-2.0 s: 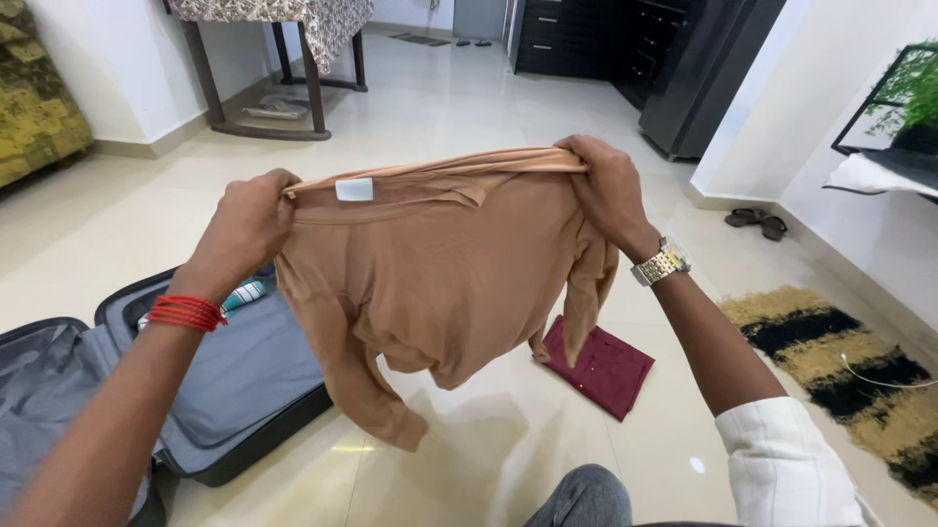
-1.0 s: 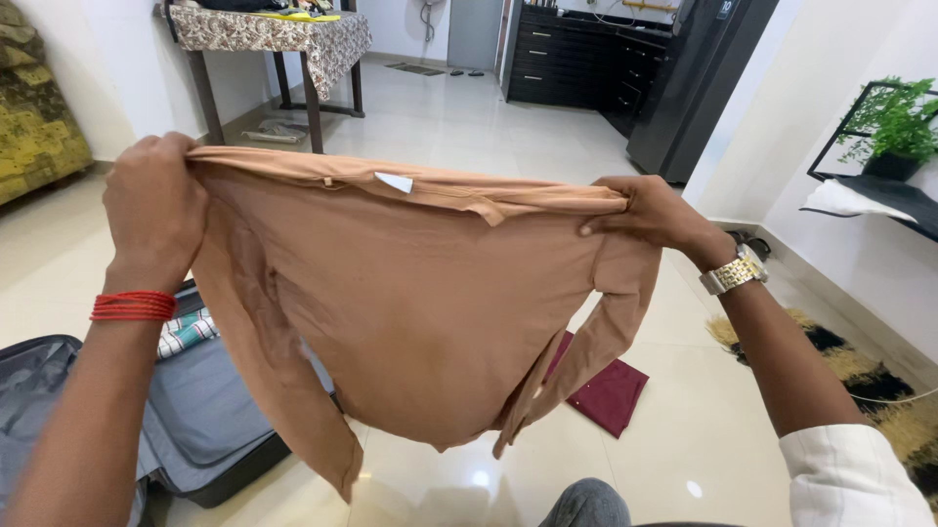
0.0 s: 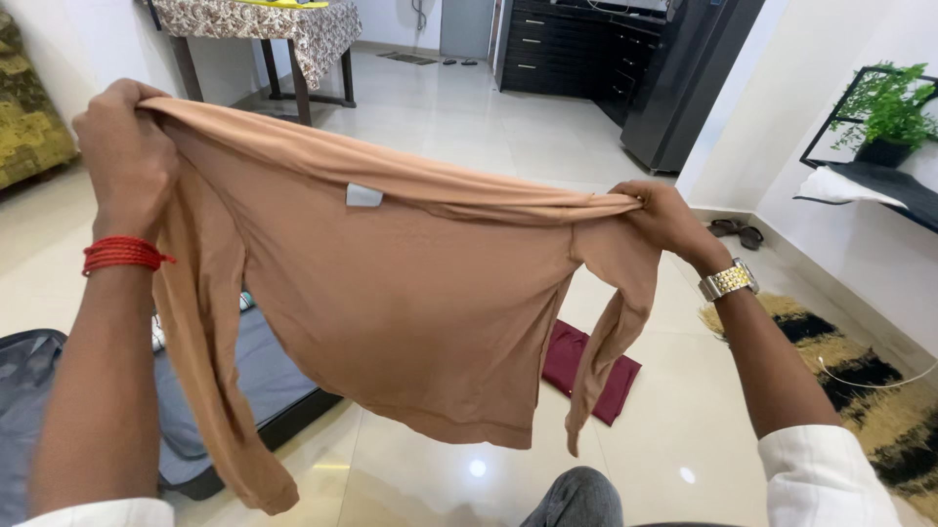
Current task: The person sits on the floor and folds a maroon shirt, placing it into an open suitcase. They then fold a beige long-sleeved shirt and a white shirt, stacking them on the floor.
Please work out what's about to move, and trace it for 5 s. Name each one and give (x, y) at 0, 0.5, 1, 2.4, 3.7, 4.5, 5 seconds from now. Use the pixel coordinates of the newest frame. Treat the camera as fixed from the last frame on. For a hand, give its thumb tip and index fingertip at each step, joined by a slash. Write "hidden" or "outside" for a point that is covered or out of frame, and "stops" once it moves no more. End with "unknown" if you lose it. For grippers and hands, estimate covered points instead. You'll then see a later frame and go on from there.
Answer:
beige long-sleeved shirt: (410, 300) (436, 369) (430, 457) (433, 467) (450, 492) (421, 439) (424, 282)
open black suitcase with grey lining: (169, 403) (169, 403) (169, 403) (235, 303) (160, 368) stops
left hand: (143, 116)/(163, 106) (256, 336)/(271, 324) (325, 467)/(344, 456) (274, 362)/(277, 331) (395, 515)/(382, 504) (316, 359)/(316, 358) (273, 172)/(276, 173)
right hand: (616, 211)/(606, 203) (631, 347)/(615, 338) (520, 456)/(508, 454) (490, 439)/(484, 426) (500, 492)/(504, 469) (526, 342)/(524, 343) (575, 189)/(584, 192)

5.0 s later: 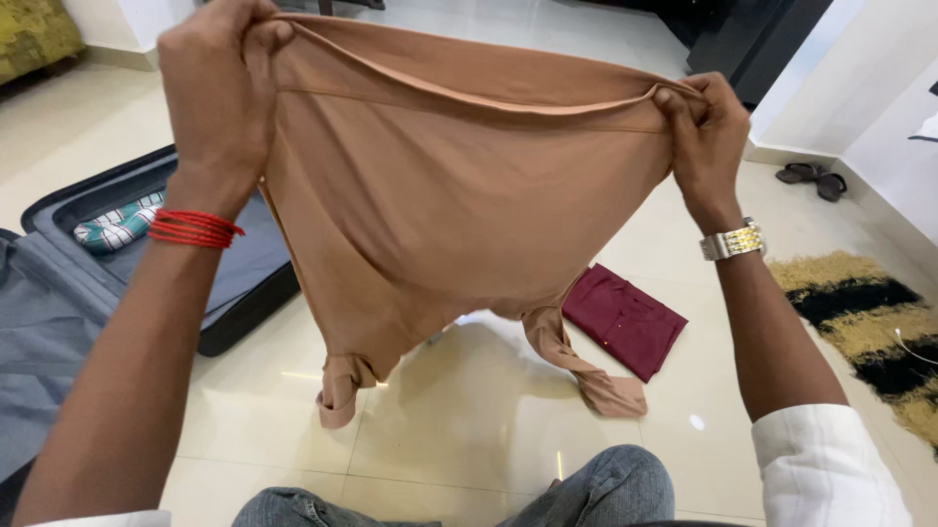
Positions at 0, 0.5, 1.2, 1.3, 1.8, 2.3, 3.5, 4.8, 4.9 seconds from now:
beige long-sleeved shirt: (462, 198) (453, 169) (444, 256) (447, 258) (445, 245) (447, 215) (443, 375) (438, 241) (440, 245)
right hand: (662, 88)/(672, 94) (762, 13)/(756, 29) (660, 169)/(668, 161) (664, 163)/(677, 158) (671, 134)/(670, 122) (663, 79)/(659, 82) (549, 459)/(543, 467) (762, 159)/(752, 151) (803, 146)/(791, 134)

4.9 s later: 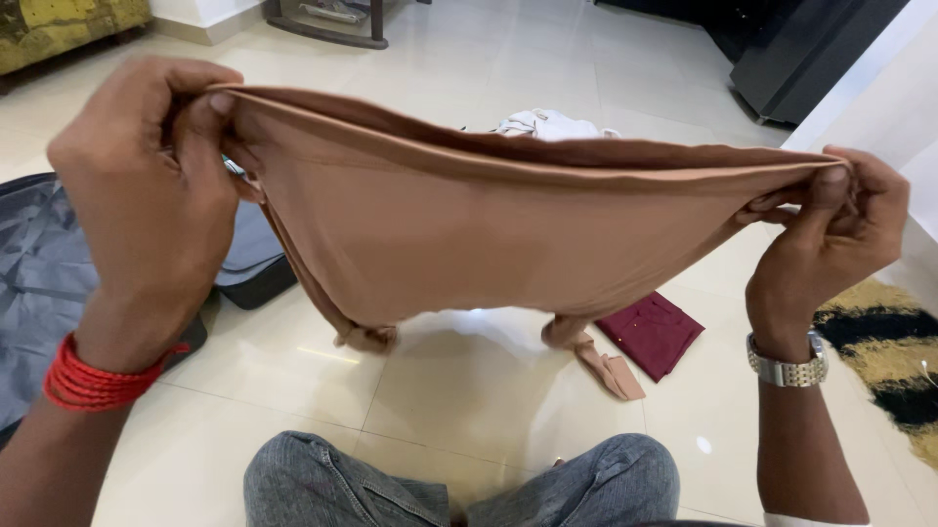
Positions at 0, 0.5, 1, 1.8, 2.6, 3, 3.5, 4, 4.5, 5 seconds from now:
beige long-sleeved shirt: (484, 227) (485, 306) (451, 385) (440, 408) (446, 400) (444, 398) (452, 321) (530, 257) (518, 249) (499, 256)
left hand: (216, 85)/(233, 90) (309, 142)/(316, 148) (314, 302)/(311, 295) (401, 321)/(411, 312) (416, 295)/(408, 282) (412, 282)/(418, 276) (347, 203)/(351, 197) (280, 93)/(271, 94) (140, 1)/outside (339, 113)/(334, 110)
right hand: (825, 170)/(814, 159) (719, 119)/(708, 117) (493, 292)/(490, 259) (580, 406)/(581, 394) (587, 384)/(590, 380) (584, 383)/(588, 382) (654, 301)/(658, 295) (843, 242)/(847, 246) outside (761, 196)/(769, 194)

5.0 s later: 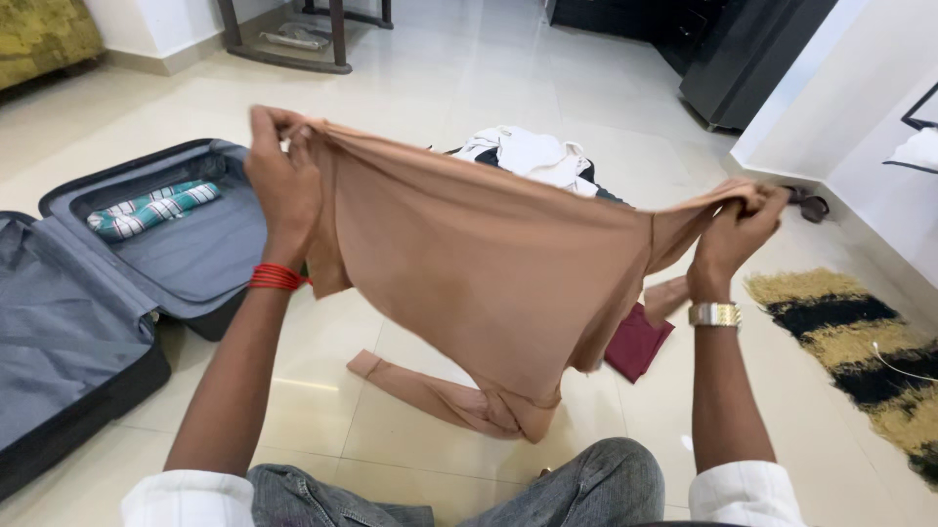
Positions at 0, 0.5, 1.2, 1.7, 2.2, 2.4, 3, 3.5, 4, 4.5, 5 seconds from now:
beige long-sleeved shirt: (476, 271) (467, 358) (389, 463) (457, 359) (472, 339) (467, 353) (452, 364) (444, 365) (436, 388) (431, 387) (431, 375)
left hand: (300, 131)/(293, 128) (370, 342)/(382, 333) (269, 481)/(266, 482) (336, 253)/(345, 237) (339, 315)/(333, 297) (341, 340)/(326, 325) (316, 328)/(307, 331) (300, 371)/(291, 356) (270, 411)/(284, 390) (335, 358)/(344, 341) (370, 287)/(378, 283)
right hand: (735, 197)/(742, 194) (527, 366)/(517, 348) (480, 510)/(480, 509) (597, 303)/(589, 307) (518, 383)/(523, 383) (462, 496)/(461, 473) (492, 511)/(481, 500) (472, 510)/(462, 499) (506, 516)/(495, 514) (516, 416)/(504, 400) (509, 298)/(504, 287)

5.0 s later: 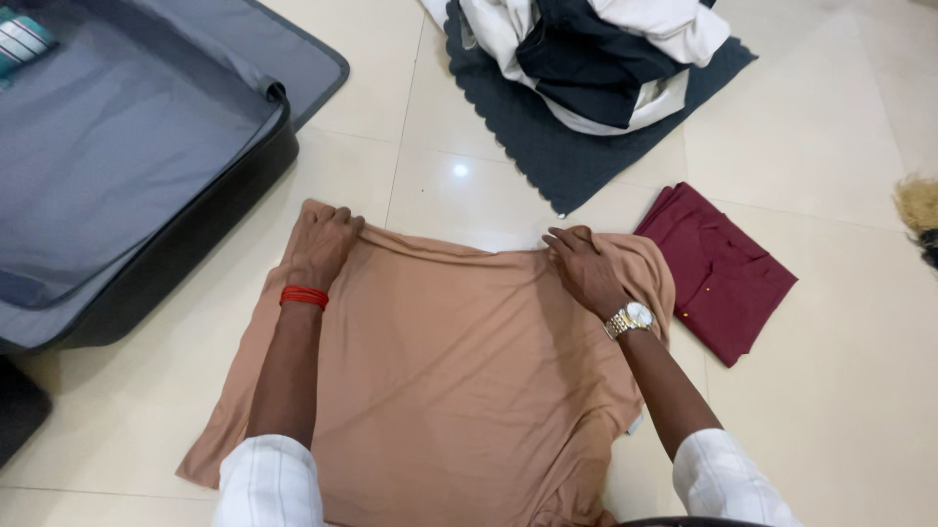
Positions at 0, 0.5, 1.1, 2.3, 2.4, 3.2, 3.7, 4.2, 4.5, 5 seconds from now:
beige long-sleeved shirt: (440, 373) (441, 353) (447, 359) (432, 385) (436, 380) (460, 408) outside outside (480, 479) (468, 419)
left hand: (342, 235)/(355, 226) (332, 208)/(341, 189) (383, 266)/(373, 227) (338, 467)/(342, 414) (353, 504)/(364, 447) outside outside outside outside outside
right hand: (557, 258)/(549, 239) (551, 242)/(547, 227) (494, 325)/(492, 285) (564, 477)/(561, 456) (570, 470)/(574, 459) (574, 472)/(550, 463) outside outside/(584, 518) (590, 523)/(584, 503) (572, 512)/(571, 504)

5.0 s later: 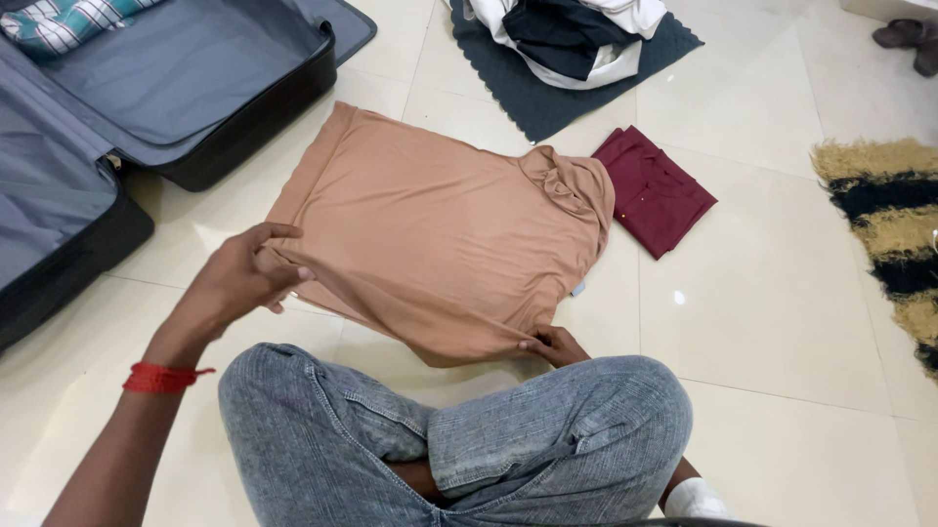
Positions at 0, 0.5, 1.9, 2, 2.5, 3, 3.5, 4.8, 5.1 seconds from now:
beige long-sleeved shirt: (440, 234) (442, 231) (435, 227) (435, 224) (424, 219) (430, 218) (429, 215) (438, 223) (440, 222)
left hand: (310, 277)/(304, 243) (283, 248)/(274, 243) (305, 278)/(294, 277) (288, 266)/(282, 266) (231, 194)/(232, 191) (243, 219)/(245, 210) (244, 228)/(238, 232) (346, 278)/(335, 268) (335, 281)/(329, 266)
right hand: (523, 345)/(524, 345) (524, 299)/(523, 303) (455, 360)/(447, 335) (455, 352)/(448, 325) (460, 338)/(447, 322) (457, 359)/(445, 349) (436, 344)/(432, 318) (465, 308)/(466, 281) (461, 313)/(460, 285)

